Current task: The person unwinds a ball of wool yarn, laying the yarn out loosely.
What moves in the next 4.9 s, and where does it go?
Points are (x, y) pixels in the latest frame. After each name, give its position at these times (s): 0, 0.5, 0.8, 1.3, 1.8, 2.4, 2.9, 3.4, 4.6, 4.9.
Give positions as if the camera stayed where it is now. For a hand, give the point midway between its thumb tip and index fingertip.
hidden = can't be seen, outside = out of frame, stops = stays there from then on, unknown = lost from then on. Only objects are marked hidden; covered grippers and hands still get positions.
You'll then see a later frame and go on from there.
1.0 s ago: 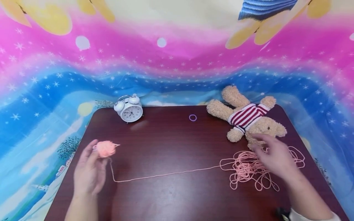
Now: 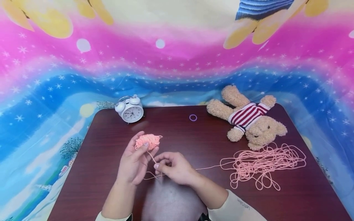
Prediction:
pink yarn ball: (148, 142) (136, 146) (131, 149) (121, 153) (105, 153) (83, 161) (55, 168) hidden (153, 146) (156, 147)
left hand: (143, 137) (132, 142) (126, 145) (115, 148) (97, 150) (72, 158) (46, 168) unknown
right hand: (152, 164) (178, 161) (200, 157) (234, 152) (271, 150) (307, 149) (317, 150) (293, 145) (169, 149) (163, 154)

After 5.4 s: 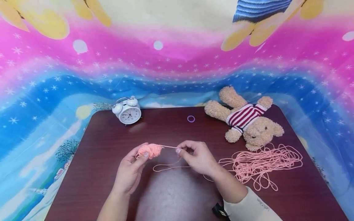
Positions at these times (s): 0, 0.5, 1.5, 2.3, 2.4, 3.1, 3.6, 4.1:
pink yarn ball: (150, 150) (131, 151) (81, 159) (50, 167) (46, 168) (100, 156) (130, 150) (155, 147)
left hand: (145, 149) (128, 149) (80, 160) unknown
right hand: (174, 151) (199, 145) (291, 142) (320, 149) (313, 149) (267, 145) (226, 141) (189, 147)

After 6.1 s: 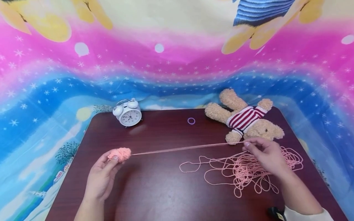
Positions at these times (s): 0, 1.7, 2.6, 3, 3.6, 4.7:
pink yarn ball: (120, 154) hidden (128, 147) (149, 147) (167, 147) (143, 147)
right hand: (242, 143) (298, 152) (226, 144) (199, 146) (168, 154) (198, 152)

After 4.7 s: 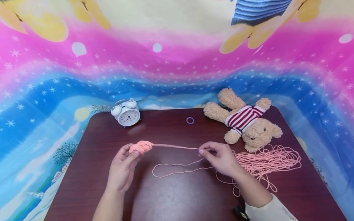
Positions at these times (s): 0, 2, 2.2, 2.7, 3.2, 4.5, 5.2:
pink yarn ball: (142, 147) (50, 167) (52, 166) (98, 151) (137, 149) (139, 148) (78, 150)
left hand: (135, 148) (48, 167) (50, 165) (94, 151) (131, 149) (131, 146) (75, 150)
right hand: (197, 151) (313, 149) (305, 147) (261, 141) (202, 148) (161, 168) (195, 161)

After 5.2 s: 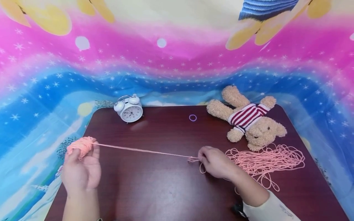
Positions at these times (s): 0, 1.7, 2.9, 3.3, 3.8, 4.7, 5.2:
pink yarn ball: (82, 146) (83, 149) (140, 145) (120, 144) (94, 146) (63, 155) (115, 143)
left hand: (78, 145) (83, 152) (137, 146) (115, 142) (91, 144) (63, 156) (115, 145)
right hand: (197, 159) (284, 146) (179, 155) (212, 148) (262, 143) (303, 149) (255, 141)

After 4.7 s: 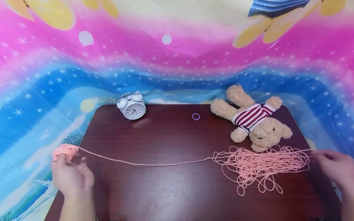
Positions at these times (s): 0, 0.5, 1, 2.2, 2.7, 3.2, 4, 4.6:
pink yarn ball: (65, 152) (118, 141) (166, 149) (148, 150) (130, 150) (104, 151) (29, 161) (87, 144)
left hand: (65, 153) (118, 143) (161, 147) (145, 146) (126, 145) (100, 146) (26, 159) (80, 143)
right hand: (309, 151) (260, 142) (188, 156) (208, 147) (252, 140) (302, 144) (334, 150) (279, 149)

